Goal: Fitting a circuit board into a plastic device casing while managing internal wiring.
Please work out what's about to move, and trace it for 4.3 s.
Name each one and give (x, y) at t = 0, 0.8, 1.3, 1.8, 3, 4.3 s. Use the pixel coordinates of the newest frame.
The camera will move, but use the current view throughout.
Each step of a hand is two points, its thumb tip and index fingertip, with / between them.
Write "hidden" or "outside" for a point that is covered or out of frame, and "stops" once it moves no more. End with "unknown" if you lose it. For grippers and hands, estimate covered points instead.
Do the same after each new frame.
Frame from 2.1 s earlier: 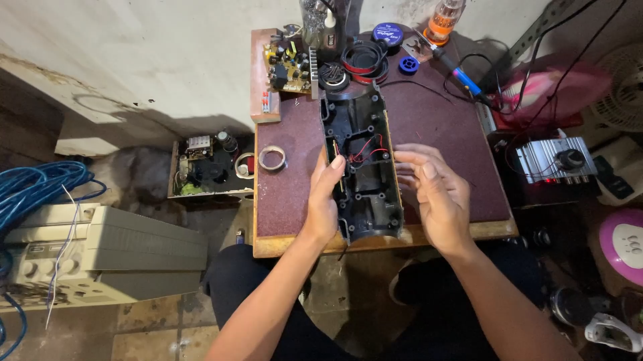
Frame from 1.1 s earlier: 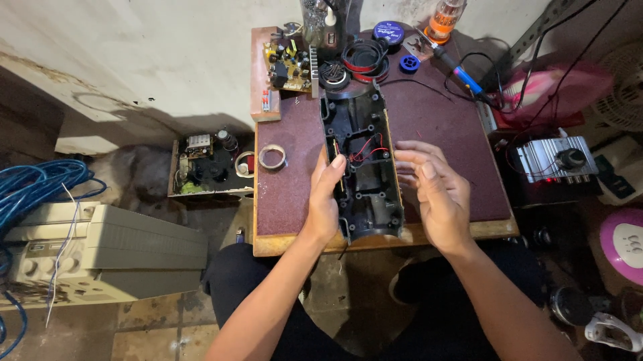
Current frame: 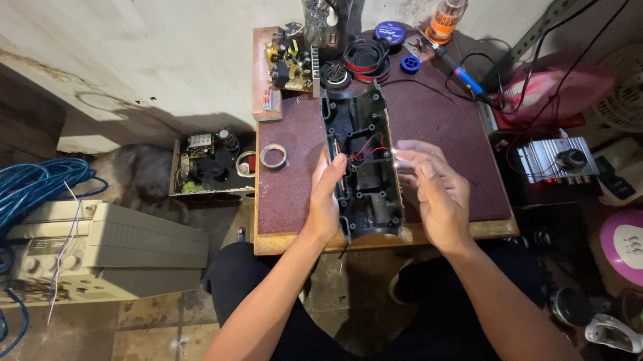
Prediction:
black plastic speaker casing with attached circuit boards and wires: (363, 163) (361, 163) (329, 146) (332, 144) (351, 141) (337, 150)
left hand: (339, 157)/(339, 127) (333, 156)/(330, 129) (305, 149)/(295, 126) (333, 149)/(294, 129) (380, 198)/(325, 172) (402, 224)/(396, 202)
right hand: (421, 167)/(396, 156) (430, 171)/(411, 142) (381, 219)/(396, 142) (374, 191)/(400, 137) (406, 156)/(394, 109) (387, 128)/(348, 81)

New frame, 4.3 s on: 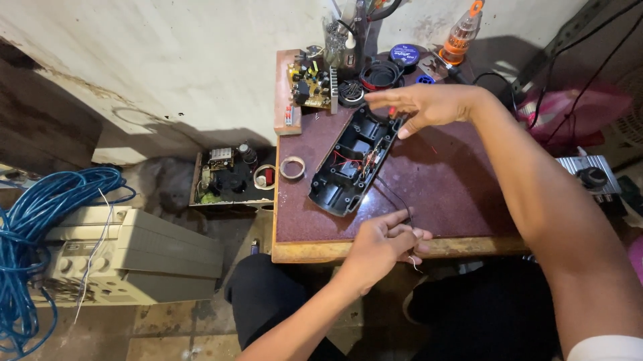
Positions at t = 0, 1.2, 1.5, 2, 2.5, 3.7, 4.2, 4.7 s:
black plastic speaker casing with attached circuit boards and wires: (355, 160) (355, 161) (356, 161) (357, 161) (358, 164) (367, 164) stops
left hand: (419, 232)/(412, 211) (407, 223)/(413, 211) (322, 186)/(308, 168) (323, 197)/(314, 196) (338, 211)/(329, 211) (358, 196)/(337, 169) (356, 195)/(338, 166) (355, 195)/(339, 164)
right hand: (403, 141)/(366, 96) (417, 213)/(408, 207) (452, 195)/(428, 197) (429, 206)/(433, 198) (451, 153)/(448, 144) (388, 198)/(392, 164) stops

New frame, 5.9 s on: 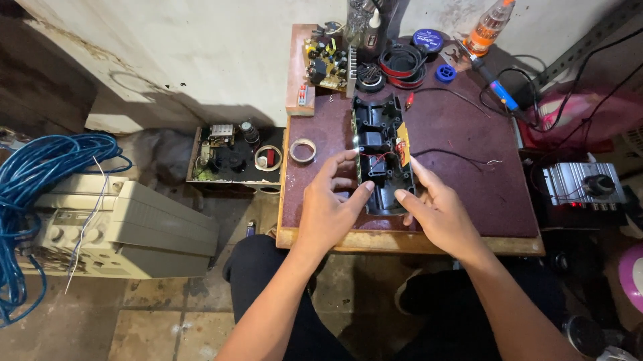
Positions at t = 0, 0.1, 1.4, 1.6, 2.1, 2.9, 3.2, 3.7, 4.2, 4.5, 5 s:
left hand: (370, 186)/(357, 153) (370, 187)/(356, 154) (367, 161)/(337, 124) (377, 159)/(351, 124) (376, 157)/(349, 125) (371, 150)/(348, 129) (359, 139)/(350, 128) (343, 130)/(344, 128) (331, 125)/(339, 118) stops

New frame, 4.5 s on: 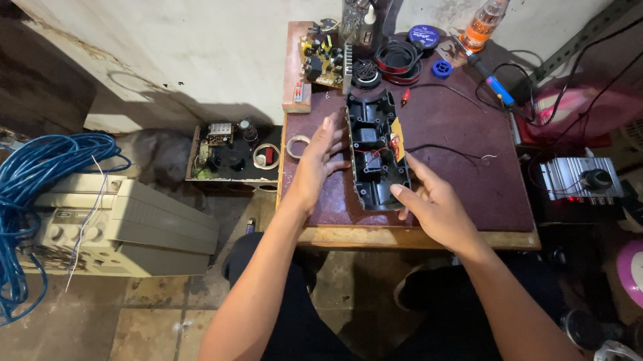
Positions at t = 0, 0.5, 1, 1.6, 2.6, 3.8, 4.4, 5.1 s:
black plastic speaker casing with attached circuit boards and wires: (377, 151) (379, 151) (398, 135) (405, 141) (406, 142) (406, 146) (401, 145) (396, 143)
left hand: (326, 121)/(334, 115) (326, 122)/(337, 115) (367, 143)/(361, 115) (366, 149)/(366, 125) (368, 153)/(367, 126) (358, 152)/(366, 133) (360, 154)/(363, 132) (359, 154)/(350, 123)
right hand: (397, 191)/(404, 153) (401, 190)/(406, 155) (434, 183)/(420, 154) (445, 184)/(428, 150) (449, 185)/(428, 156) (453, 187)/(439, 156) (446, 188)/(432, 154) (434, 185)/(424, 152)

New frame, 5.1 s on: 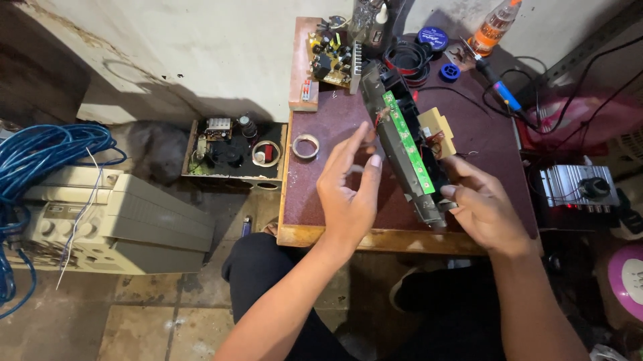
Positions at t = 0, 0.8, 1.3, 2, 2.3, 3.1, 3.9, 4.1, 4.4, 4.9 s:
black plastic speaker casing with attached circuit boards and wires: (406, 145) (395, 142) (399, 143) (397, 138) (401, 144) (419, 143) (430, 148) (431, 151) (425, 156) (420, 157)
left hand: (375, 157)/(366, 125) (362, 149)/(355, 115) (417, 182)/(354, 109) (404, 185)/(341, 122) (372, 191)/(345, 125) (369, 153)/(340, 110) (395, 156)/(355, 107) (401, 161)/(352, 101) (401, 166)/(353, 108) (395, 167)/(352, 116)
right hand: (445, 190)/(434, 156) (417, 195)/(426, 156) (409, 195)/(417, 151) (406, 192)/(409, 142) (389, 227)/(412, 152) (473, 217)/(455, 157) (505, 180)/(447, 166) (499, 191)/(442, 159) (490, 197)/(440, 154) (496, 187)/(432, 148)

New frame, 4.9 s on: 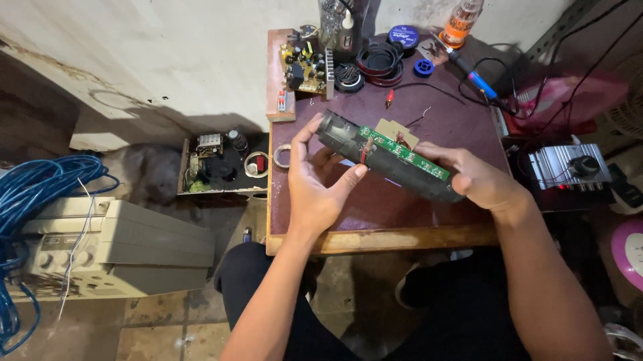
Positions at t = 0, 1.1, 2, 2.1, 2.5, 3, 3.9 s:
left hand: (368, 170)/(321, 124) (354, 159)/(322, 124) (376, 172)/(328, 128) (376, 174)/(329, 129) (379, 173)/(330, 129) stops
right hand: (464, 180)/(407, 146) (435, 173)/(390, 141) (421, 172)/(410, 128) stops

